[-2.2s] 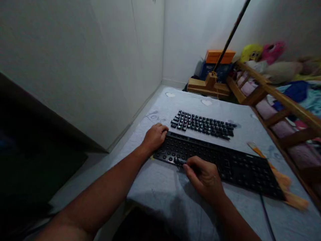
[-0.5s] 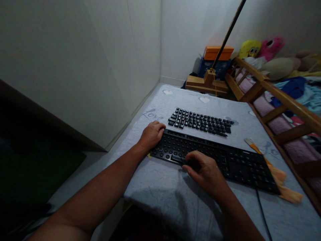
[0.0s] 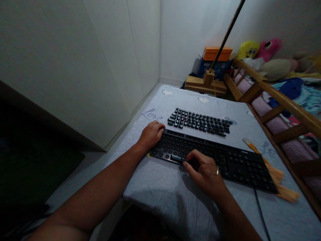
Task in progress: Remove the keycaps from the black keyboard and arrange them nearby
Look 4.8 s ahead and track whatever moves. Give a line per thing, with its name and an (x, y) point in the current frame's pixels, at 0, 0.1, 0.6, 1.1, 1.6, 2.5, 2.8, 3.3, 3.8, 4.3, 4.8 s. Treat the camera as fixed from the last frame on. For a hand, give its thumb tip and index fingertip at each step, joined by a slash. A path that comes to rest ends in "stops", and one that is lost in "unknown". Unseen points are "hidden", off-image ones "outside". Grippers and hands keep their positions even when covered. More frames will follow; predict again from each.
wire keycap puller: (197, 165) (196, 165) (201, 164) (201, 159) (198, 148) (198, 143) (200, 143) (210, 141) (201, 147) (205, 141) (205, 141)
black spacebar keycap: (180, 160) (180, 160) (180, 160) (180, 160) (180, 160) (187, 160) (189, 160) (186, 156) (186, 154) (187, 148) (187, 145)
left hand: (163, 129)/(166, 129) (163, 129)/(166, 129) (163, 129)/(165, 129) (162, 129)/(165, 128) (169, 134)/(174, 133) (179, 159)/(179, 156) (181, 155)/(180, 154) (181, 147)/(179, 148) (181, 146)/(179, 148) (178, 140)/(179, 142) (176, 139)/(178, 141)
right hand: (186, 163)/(187, 164) (186, 163)/(187, 164) (189, 163)/(190, 164) (190, 159)/(189, 159) (188, 152)/(189, 152) (187, 146)/(190, 149) (189, 146)/(192, 149) (201, 143)/(201, 145) (197, 150)/(195, 157) (197, 148)/(197, 152) (197, 148)/(196, 150)

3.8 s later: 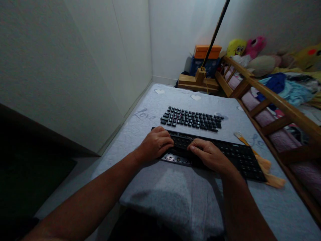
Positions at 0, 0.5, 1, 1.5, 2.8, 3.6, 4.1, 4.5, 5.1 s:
wire keycap puller: (195, 144) (198, 138) (198, 137) (199, 137) (198, 139) (194, 139) hidden hidden hidden
black spacebar keycap: (180, 151) (180, 146) (180, 143) (180, 141) (180, 142) (180, 143) (184, 134) (186, 128) (186, 127)
left hand: (175, 145)/(173, 146) (171, 138)/(173, 140) (170, 138)/(171, 140) (168, 136)/(173, 138) (168, 140)/(173, 139) (167, 139)/(172, 138) (161, 130)/(165, 124) (156, 127)/(160, 124) (156, 128)/(160, 128)
right hand: (190, 147)/(189, 154) (190, 145)/(191, 149) (191, 145)/(190, 147) (190, 143)/(188, 147) (191, 148)/(187, 149) (190, 149)/(187, 149) (195, 138)/(193, 137) (196, 131)/(194, 131) (195, 130)/(193, 130)

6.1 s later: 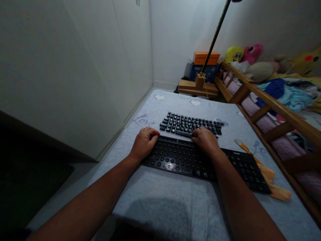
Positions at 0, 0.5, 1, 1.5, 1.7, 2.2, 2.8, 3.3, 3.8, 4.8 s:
right hand: (194, 137)/(192, 136) (194, 137)/(192, 136) (194, 136)/(192, 136) (193, 136)/(192, 135) (194, 136)/(192, 135) (194, 137)/(192, 136) (195, 137)/(192, 135) (194, 136)/(191, 134) (194, 137)/(192, 135) (211, 123)/(203, 129)

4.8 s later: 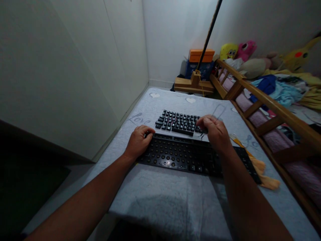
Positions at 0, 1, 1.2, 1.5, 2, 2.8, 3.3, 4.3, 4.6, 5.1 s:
wire keycap puller: (211, 123) (210, 161) (211, 161) (209, 164) (204, 162) (205, 170) (210, 167) (203, 153) (204, 151) (207, 148)
small black keycap: (193, 168) (193, 168) (193, 168) (193, 168) (193, 168) (193, 168) (193, 168) (193, 168) (193, 168) (193, 161)
left hand: (151, 134)/(154, 134) (174, 151)/(180, 152) (178, 152)/(182, 152) (178, 152)/(181, 151) (178, 153)/(183, 152) (176, 149)/(181, 145) (176, 150)/(180, 145) (176, 150)/(180, 145) (176, 150)/(179, 145) (189, 163)/(189, 159)
right hand: (204, 119)/(197, 125) (200, 163)/(200, 163) (200, 164)/(200, 164) (198, 167)/(199, 168) (191, 167)/(196, 169) (194, 171)/(198, 176) (200, 168)/(200, 170) (195, 160)/(195, 159) (195, 157)/(196, 156) (195, 156)/(195, 155)

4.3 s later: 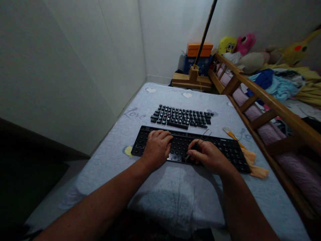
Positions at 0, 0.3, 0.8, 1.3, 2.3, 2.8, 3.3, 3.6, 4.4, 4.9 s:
wire keycap puller: (197, 145) (197, 143) (199, 140) (203, 140) (207, 130) hidden hidden hidden hidden hidden
small black keycap: (186, 159) (186, 159) (186, 153) (189, 149) (195, 129) (191, 127) stops
left hand: (170, 143)/(174, 138) (170, 143)/(174, 138) (182, 155)/(183, 151) (181, 153)/(182, 150) (179, 147)/(181, 142) (176, 145)/(180, 141) stops
right hand: (188, 152)/(188, 151) (188, 149)/(189, 148) (188, 148)/(188, 147) (192, 146)/(192, 146) (196, 130)/(196, 128) (195, 129)/(192, 128) stops

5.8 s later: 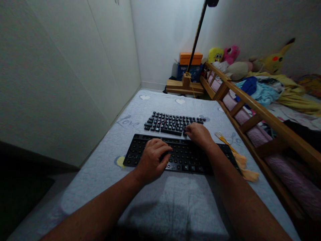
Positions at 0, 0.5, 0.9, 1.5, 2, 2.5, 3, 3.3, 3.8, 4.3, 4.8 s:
wire keycap puller: hidden (208, 153) (205, 164) (203, 167) (202, 170) (206, 165) (201, 166) (201, 165) (195, 169) (198, 167) (198, 167)
left hand: (169, 154)/(173, 152) (170, 156)/(174, 153) (177, 155)/(183, 152) (172, 152)/(177, 148) stops
right hand: (187, 132)/(186, 132) (208, 142)/(199, 150) (197, 158)/(195, 165) (190, 167)/(194, 170) (191, 168)/(196, 173) (198, 165)/(201, 169) (194, 165)/(190, 170) (193, 164)/(189, 169) (191, 168)/(191, 173) (191, 168)/(188, 168) (190, 169)/(188, 167)

